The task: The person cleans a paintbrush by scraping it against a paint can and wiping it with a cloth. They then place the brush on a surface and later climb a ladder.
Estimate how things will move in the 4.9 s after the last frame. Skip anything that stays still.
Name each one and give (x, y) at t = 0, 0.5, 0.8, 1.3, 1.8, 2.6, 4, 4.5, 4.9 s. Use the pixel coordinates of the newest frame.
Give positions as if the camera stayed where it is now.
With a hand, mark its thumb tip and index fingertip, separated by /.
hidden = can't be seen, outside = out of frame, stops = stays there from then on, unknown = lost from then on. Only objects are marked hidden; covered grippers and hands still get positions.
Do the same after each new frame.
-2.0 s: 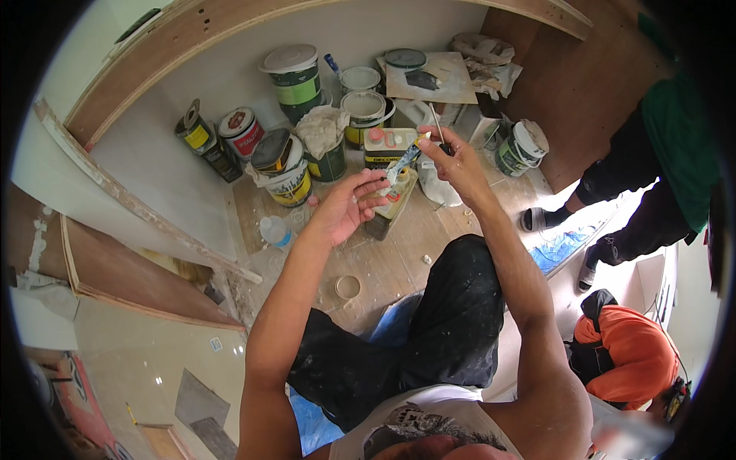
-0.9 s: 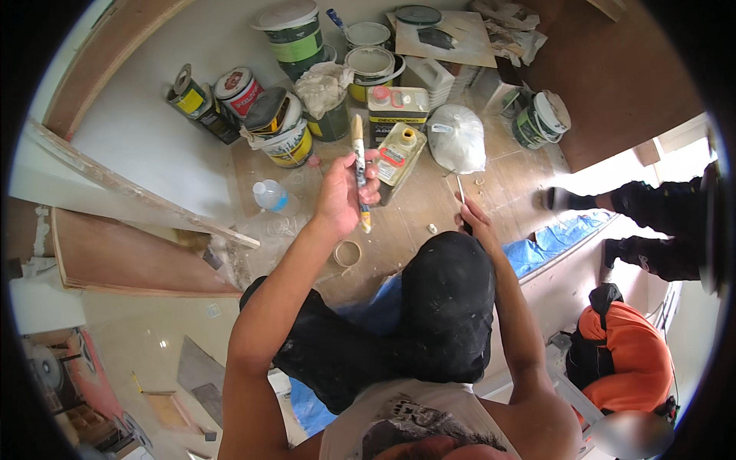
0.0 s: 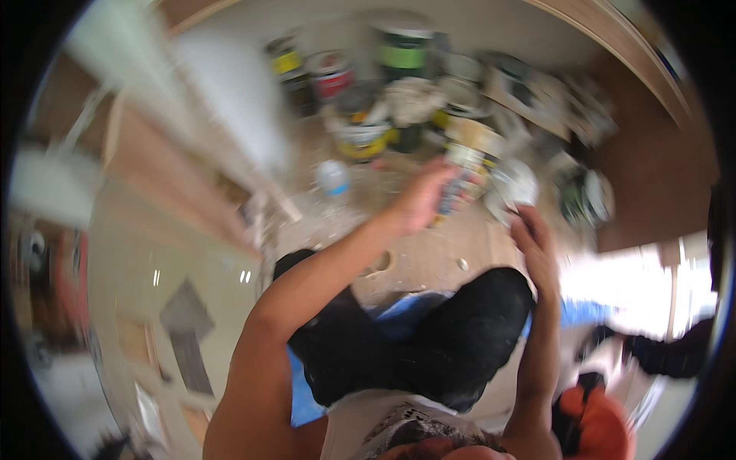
paintbrush with blue and yellow handle: (458, 178) (467, 151) (463, 149) (465, 160) (459, 170) (436, 150) (455, 188) (460, 199) (461, 197)
black-handled screwdriver: (515, 213) (506, 221) (500, 208) (489, 226) (489, 220) hidden (426, 290) stops
left hand: (460, 165)/(472, 164) (469, 155)/(477, 154) (464, 149)/(472, 151) (469, 156)/(475, 164) (461, 174)/(470, 168) (432, 156)/(431, 144) (474, 194)/(474, 191) (474, 200)/(472, 195) (469, 202)/(472, 181)
right hand: (517, 219)/(513, 209) (516, 215)/(509, 216) (511, 202)/(502, 209) (492, 206)/(485, 219) (491, 210)/(486, 216) (455, 279)/(451, 274) (537, 129)/(547, 126) (535, 100)/(545, 96) (554, 107)/(552, 107)

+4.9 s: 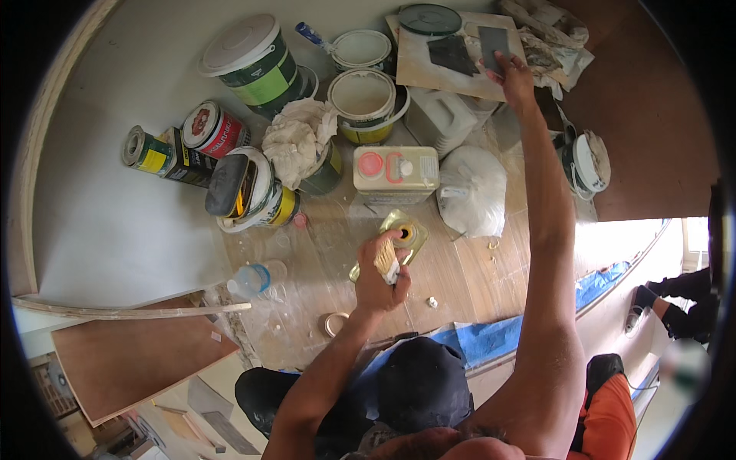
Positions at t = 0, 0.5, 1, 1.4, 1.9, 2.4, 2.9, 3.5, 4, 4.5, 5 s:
paintbrush with blue and yellow handle: (390, 267) (390, 236) (310, 287) (303, 292) (304, 278) (250, 296) (251, 284) (280, 281) (321, 270) (313, 273) (319, 282)
black-handled screwdriver: (399, 337) (399, 337) (399, 337) (399, 337) (399, 337) (399, 337) (396, 333) (392, 327) (374, 353) (368, 368) (371, 360)
small piece of sandpaper: (493, 48) (488, 281) (423, 297) (412, 279) (385, 260) (382, 264) stops
left hand: (402, 267)/(399, 237) (394, 253)/(388, 236) (298, 293)/(316, 294) (282, 288)/(326, 282) (277, 269)/(307, 264) (253, 301)/(271, 272) (254, 296)/(248, 269) (290, 289)/(279, 265) (321, 287)/(310, 265) (318, 293)/(309, 273) (322, 300)/(309, 282)
right hand: (501, 57)/(498, 55) (486, 280)/(483, 273) (440, 301)/(444, 280) (424, 279)/(425, 258) (395, 267)/(395, 246) (437, 313)/(441, 302) (399, 327)/(406, 315) (405, 327)/(403, 320) (398, 328)/(379, 325) (397, 340)/(375, 336) (403, 335)/(381, 329)

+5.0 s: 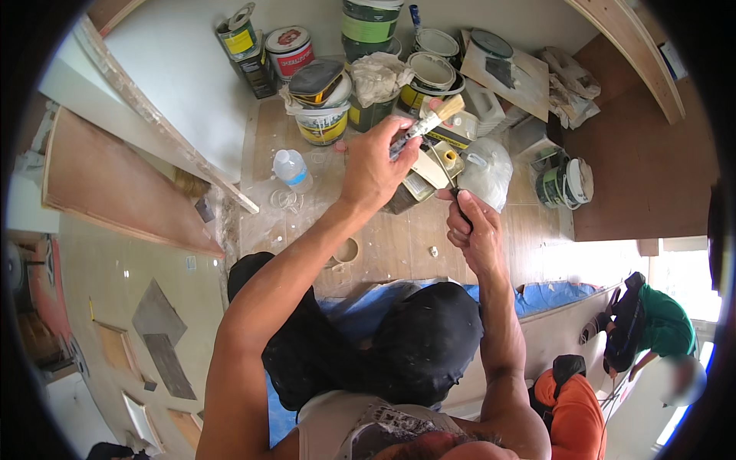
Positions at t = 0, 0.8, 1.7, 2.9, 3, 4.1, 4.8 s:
paintbrush with blue and yellow handle: (423, 127) (437, 123) (426, 122) (419, 119) (419, 120) (392, 96) (361, 92)
black-handled screwdriver: (452, 187) (459, 185) (445, 173) (447, 180) (447, 180) (459, 162) (441, 165)
left hand: (419, 141)/(412, 127) (428, 147)/(424, 125) (418, 140)/(411, 120) (416, 135)/(399, 122) (415, 135)/(398, 123) (396, 114)/(384, 99) (359, 90)/(369, 83)
right hand: (465, 192)/(440, 196) (466, 196)/(452, 201) (453, 181)/(457, 159) (467, 177)/(433, 165) (466, 176)/(432, 165) (452, 171)/(449, 167) (431, 177)/(430, 165)

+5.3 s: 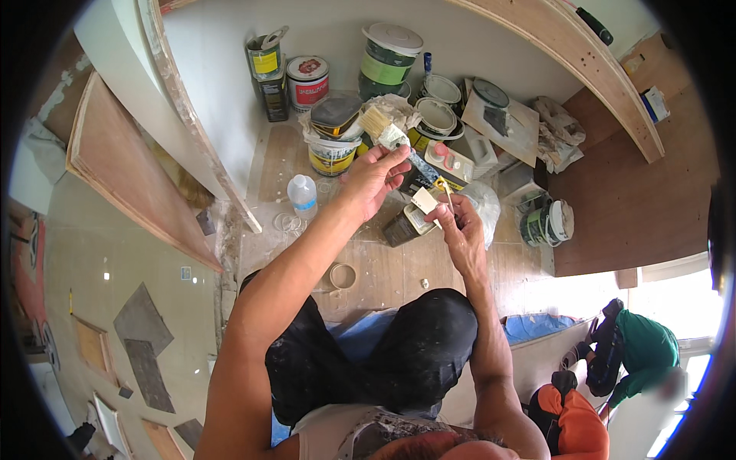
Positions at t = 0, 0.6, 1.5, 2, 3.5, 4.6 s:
paintbrush with blue and yellow handle: (405, 149) (379, 147) (335, 124) (296, 110) stops
black-handled screwdriver: (451, 208) (457, 200) (373, 149) (350, 133) hidden hidden
left hand: (404, 146)/(403, 149) (391, 144)/(386, 147) (338, 131)/(321, 119) (313, 104)/(292, 110) (320, 104)/(309, 108) (320, 109)/(310, 113)
right hand: (440, 204)/(437, 208) (454, 201)/(448, 197) (367, 136)/(368, 144) (353, 136)/(351, 135) (371, 117)/(370, 117) (354, 120)/(355, 121)

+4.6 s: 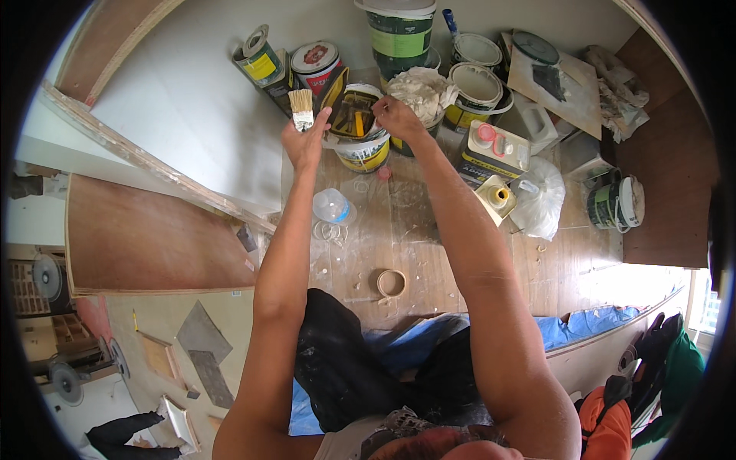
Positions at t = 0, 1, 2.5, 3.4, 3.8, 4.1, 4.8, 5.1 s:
paintbrush with blue and yellow handle: (302, 120) (312, 123) (351, 96) (338, 111) (321, 96) (371, 73) (391, 73) (382, 71)
gray and yellow tool case: (350, 110) (349, 104) (348, 152) stops
left hand: (326, 110)/(317, 116) (333, 116)/(324, 118) (360, 117)/(347, 98) (340, 110)/(341, 109) (323, 101)/(321, 100) (296, 101)/(320, 94) (335, 112)/(328, 107) (350, 120)/(342, 115)
right hand: (374, 110)/(377, 110) (342, 123)/(348, 117) (368, 108)/(366, 96) (371, 121)/(347, 96) (353, 88)/(342, 83) (401, 49)/(384, 50) (402, 49)/(398, 47) (393, 48)/(389, 45)

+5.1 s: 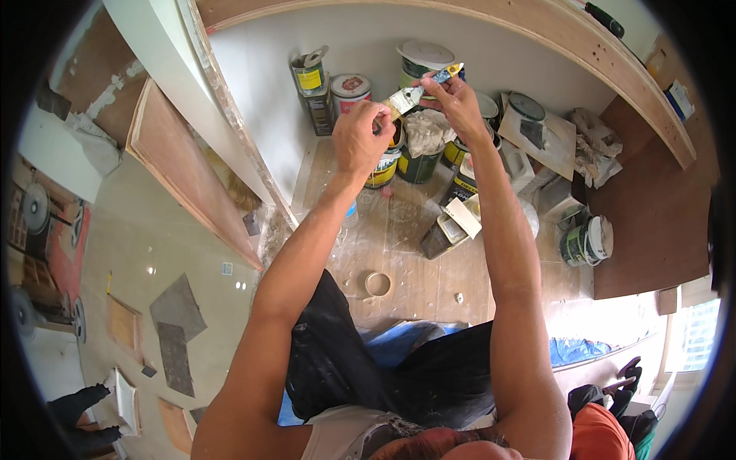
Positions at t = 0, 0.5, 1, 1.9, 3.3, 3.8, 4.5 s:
paintbrush with blue and yellow handle: (416, 92) (410, 91) (411, 92) (408, 81) (386, 99) (415, 100) (408, 108)
left hand: (388, 119)/(385, 113) (385, 122)/(382, 115) (383, 123)/(381, 118) (321, 124)/(322, 127) (373, 124)/(363, 123) (384, 107)/(389, 107) (393, 117)/(399, 117)
right hand: (426, 79)/(423, 79) (413, 82)/(414, 80) (411, 84)/(413, 80) (407, 68)/(414, 69) (385, 97)/(398, 88) (412, 80)/(422, 88) (402, 90)/(410, 95)

